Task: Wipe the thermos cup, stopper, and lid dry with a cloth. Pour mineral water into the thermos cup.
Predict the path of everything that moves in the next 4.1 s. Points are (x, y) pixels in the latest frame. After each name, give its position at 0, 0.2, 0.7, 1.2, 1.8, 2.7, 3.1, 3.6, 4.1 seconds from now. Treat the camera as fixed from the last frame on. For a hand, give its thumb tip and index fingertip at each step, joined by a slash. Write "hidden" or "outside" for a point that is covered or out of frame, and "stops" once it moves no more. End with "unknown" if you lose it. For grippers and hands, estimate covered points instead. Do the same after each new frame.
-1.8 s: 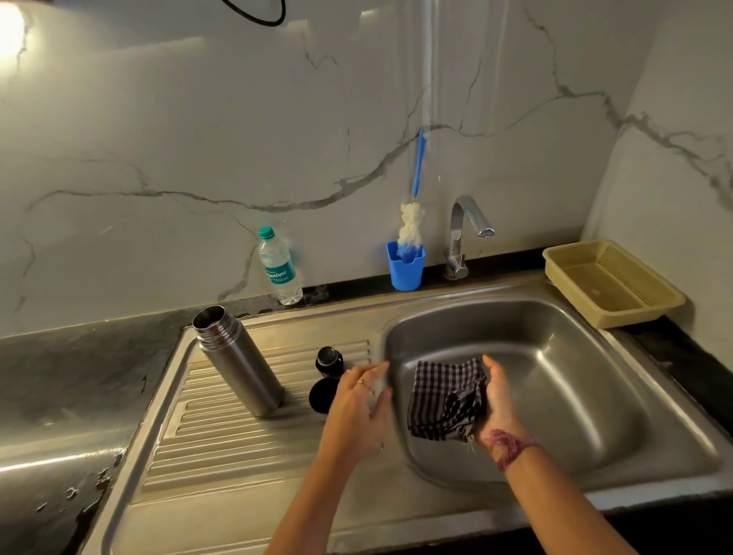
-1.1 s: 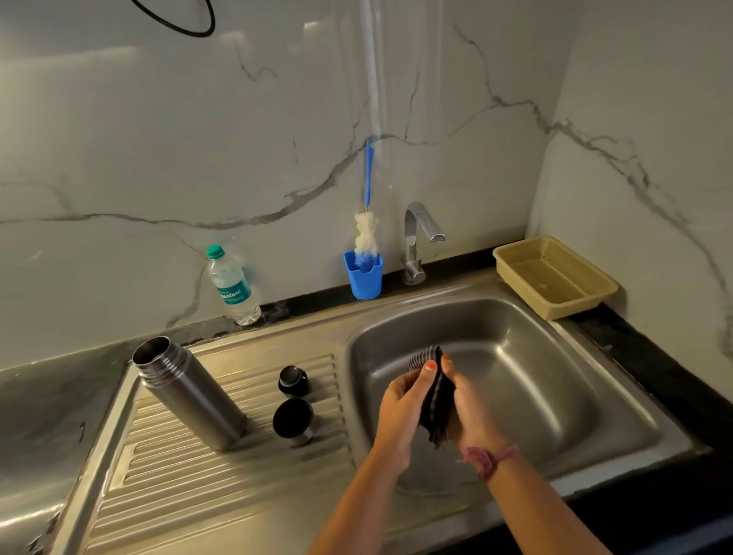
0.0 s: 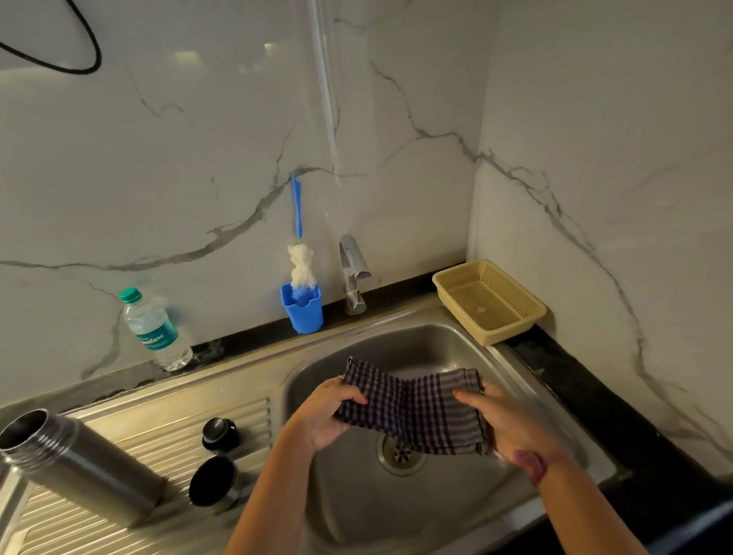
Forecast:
dark checkered cloth: (412, 410) (436, 390) (472, 326) (477, 308) (474, 318) (470, 300) (483, 294) stops
left hand: (366, 401)/(373, 383) (393, 363)/(383, 330) (445, 280)/(456, 271) (459, 266)/(471, 256) (461, 278)/(479, 275) (446, 286)/(454, 276) (400, 322)/(407, 303) (295, 386)/(301, 360) (124, 350)/(134, 323)
right hand: (453, 394)/(449, 385) (483, 384)/(483, 364) (518, 332)/(518, 320) (517, 307)/(520, 299) (514, 305)/(514, 305) (501, 303)/(502, 296) (442, 318)/(445, 306) (348, 369)/(348, 358) (235, 353)/(237, 339)

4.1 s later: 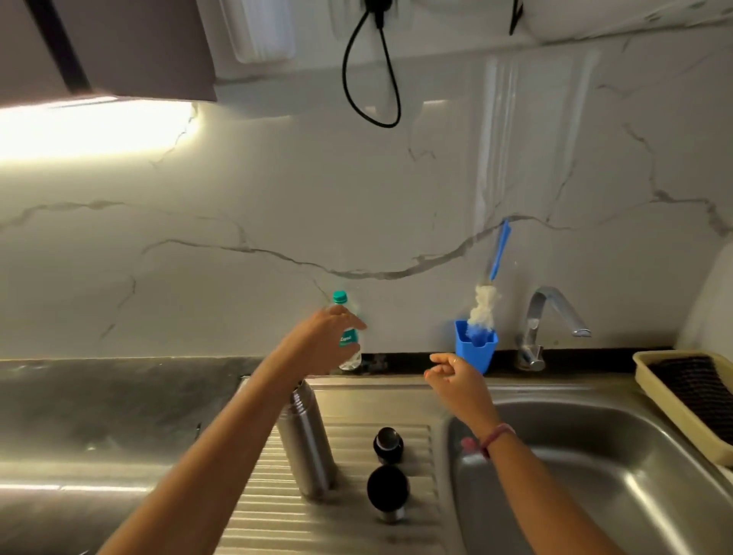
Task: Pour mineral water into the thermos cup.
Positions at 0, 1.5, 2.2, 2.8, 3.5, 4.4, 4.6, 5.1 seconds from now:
clear plastic water bottle: (347, 338) (345, 316) (432, 350) (493, 439) (491, 458) (475, 464) (474, 469) (475, 477)
green bottle cap: (340, 298) (339, 271) (433, 275) (503, 363) (488, 382) (430, 411) (406, 469) outside
left hand: (357, 342)/(363, 322) (342, 281)/(343, 267) (440, 290)/(442, 266) (512, 376)/(520, 345) (522, 378)/(526, 362) (443, 421)/(424, 391) (419, 480)/(407, 439) outside/(379, 549)
right hand: (431, 373)/(430, 360) (394, 343)/(396, 333) (420, 364)/(428, 313) (476, 452)/(465, 406) (460, 467)/(468, 425) (452, 474)/(465, 431) (450, 480)/(463, 439) (446, 488)/(459, 448)

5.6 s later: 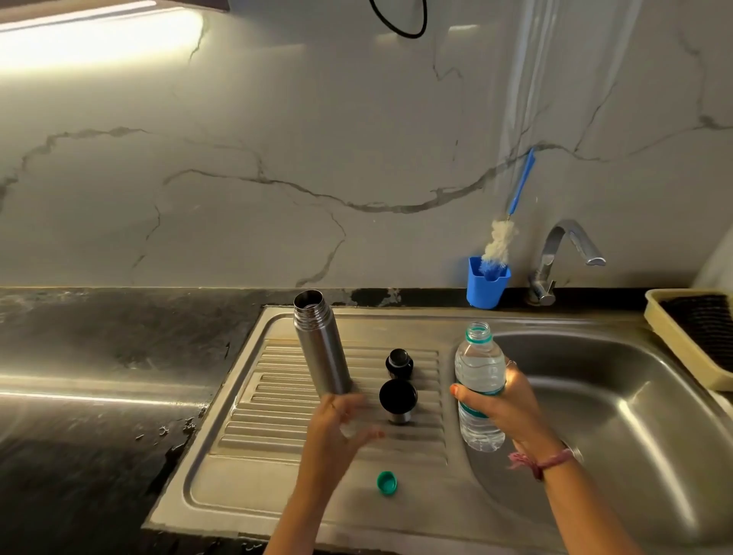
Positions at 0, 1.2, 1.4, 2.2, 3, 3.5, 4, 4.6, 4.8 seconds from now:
stainless steel thermos: (323, 348) (338, 310) (385, 297) (590, 421) (590, 431) (583, 429) stops
clear plastic water bottle: (481, 389) (521, 382) (547, 383) (714, 428) (720, 397) (716, 380) (717, 374) stops
left hand: (383, 437)/(365, 401) (365, 305)/(326, 285) (413, 299)/(379, 272) (620, 448)/(587, 382) (625, 457)/(582, 390) (618, 455)/(574, 391) (628, 454)/(577, 390) (612, 452)/(575, 391) (611, 452)/(575, 391)
right hand: (452, 392)/(467, 363) (492, 383)/(507, 355) (517, 383)/(533, 357) (667, 434)/(682, 399) (683, 419)/(682, 356) (668, 404)/(667, 338) (668, 398)/(667, 332) stops

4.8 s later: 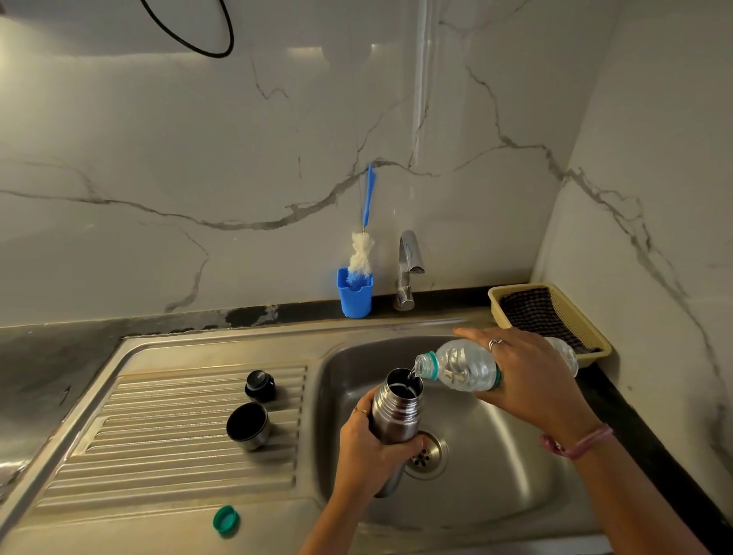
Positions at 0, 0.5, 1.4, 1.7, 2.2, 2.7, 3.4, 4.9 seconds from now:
clear plastic water bottle: (495, 364) (497, 364) (500, 361) (501, 358) (500, 355) (498, 354) (497, 351) (498, 346)
right hand: (464, 390)/(461, 333) (465, 391)/(464, 333) (472, 388)/(468, 331) (471, 385)/(468, 328) (472, 383)/(467, 325) (470, 383)/(465, 324) (469, 380)/(464, 320) (482, 373)/(464, 318)

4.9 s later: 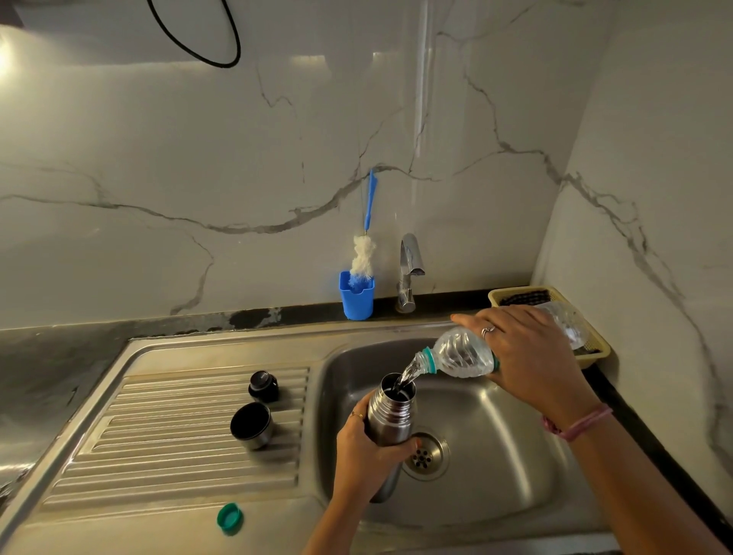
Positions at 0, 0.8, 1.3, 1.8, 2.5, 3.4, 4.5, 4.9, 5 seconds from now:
stainless steel thermos: (389, 434) (388, 435) (386, 438) (389, 439) (391, 438) (391, 428) (331, 397) (256, 376) (234, 375)
clear plastic water bottle: (497, 346) (496, 342) (494, 337) (490, 328) (475, 318) (467, 308) (429, 294) (376, 301) (360, 302)
left hand: (418, 450)/(388, 398) (416, 451)/(387, 401) (415, 454)/(386, 403) (416, 455)/(388, 402) (417, 456)/(391, 403) (418, 444)/(389, 392) (362, 410)/(340, 369) (294, 383)/(270, 347) (274, 379)/(250, 344)
right hand: (481, 372)/(463, 317) (487, 353)/(459, 313) (488, 344)/(457, 310) (484, 322)/(445, 302) (458, 312)/(421, 305) (453, 307)/(416, 295) (418, 287)/(391, 266) (355, 333)/(352, 270) (341, 335)/(338, 273)

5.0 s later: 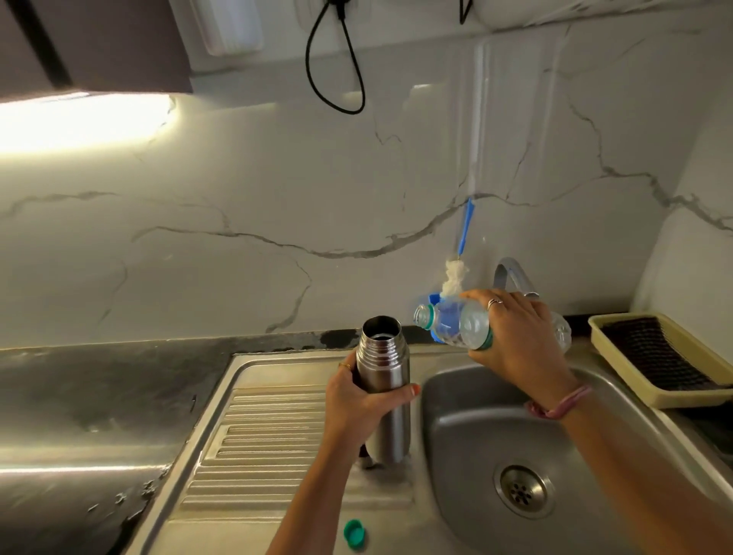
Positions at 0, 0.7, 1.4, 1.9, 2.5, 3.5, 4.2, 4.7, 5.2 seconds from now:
stainless steel thermos: (385, 390) (291, 397) (290, 403) stops
clear plastic water bottle: (490, 325) (427, 359) (425, 379) (424, 384) (414, 412) (431, 455) (440, 446) (451, 450) (454, 451)
green bottle cap: (355, 533) (355, 533) (355, 533) (355, 533) (355, 533) (360, 430) (400, 401) (417, 401) (421, 399)
left hand: (414, 397)/(386, 362) (322, 394)/(295, 369) (316, 400)/(290, 377) (314, 401)/(286, 378) (327, 461)/(270, 433) (372, 441)/(358, 431) (401, 411)/(394, 398) (412, 405)/(412, 390) (417, 402)/(420, 386)
right hand: (469, 357)/(467, 296) (401, 377)/(412, 331) (402, 395)/(420, 353) (400, 400)/(420, 357) (391, 430)/(409, 384) (407, 471)/(421, 422) (412, 463)/(428, 414) (426, 470)/(433, 426) (431, 476)/(433, 430)

